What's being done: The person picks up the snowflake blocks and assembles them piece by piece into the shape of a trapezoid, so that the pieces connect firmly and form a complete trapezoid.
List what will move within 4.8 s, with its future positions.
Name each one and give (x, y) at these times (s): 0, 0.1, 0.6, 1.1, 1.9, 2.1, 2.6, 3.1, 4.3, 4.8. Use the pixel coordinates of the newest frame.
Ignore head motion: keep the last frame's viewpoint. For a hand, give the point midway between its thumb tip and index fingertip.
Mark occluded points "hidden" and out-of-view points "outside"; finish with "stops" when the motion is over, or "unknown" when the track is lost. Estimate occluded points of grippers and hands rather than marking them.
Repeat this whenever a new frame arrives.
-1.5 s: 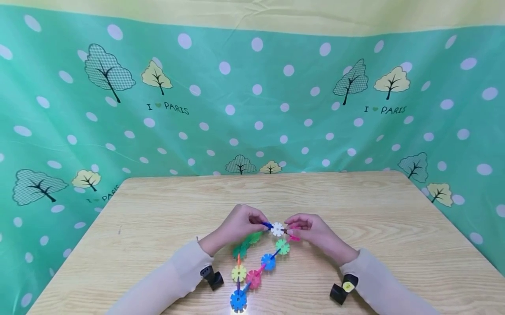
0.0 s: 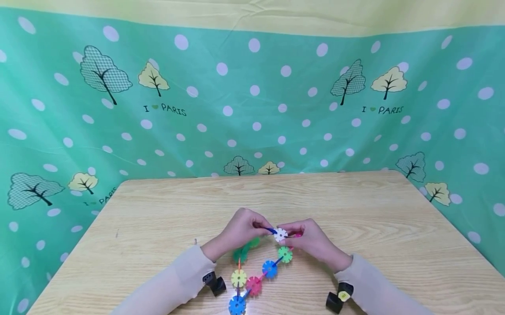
dark blue snowflake block: (271, 231) (272, 231) (272, 233) (275, 234) (278, 230) (278, 231) (278, 231) (280, 231) (280, 232) (280, 242)
multicolored snowflake block chain: (267, 263) (268, 263) (268, 265) (270, 265) (271, 260) (272, 261) (273, 262) (275, 263) (272, 267) (277, 277)
left hand: (270, 235) (271, 235) (268, 233) (260, 231) (255, 231) (259, 230) (262, 232) (265, 233) (267, 227) (266, 237)

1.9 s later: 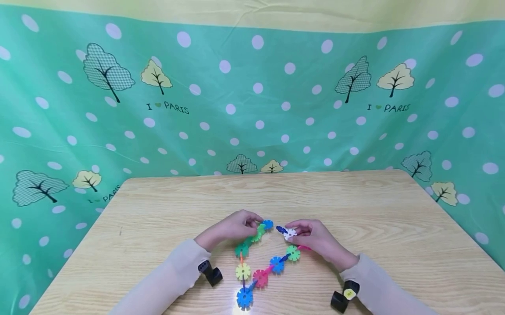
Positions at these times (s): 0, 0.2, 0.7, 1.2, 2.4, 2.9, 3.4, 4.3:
dark blue snowflake block: (281, 229) (281, 230) (281, 230) (283, 231) (283, 231) (283, 241) stops
multicolored snowflake block chain: (274, 260) (275, 261) (276, 261) (278, 262) (274, 266) (279, 277) stops
left hand: (258, 230) (262, 229) (265, 232) (268, 232) (270, 226) (269, 237) stops
right hand: (284, 234) (284, 235) (285, 234) (284, 235) (284, 236) (282, 245) stops

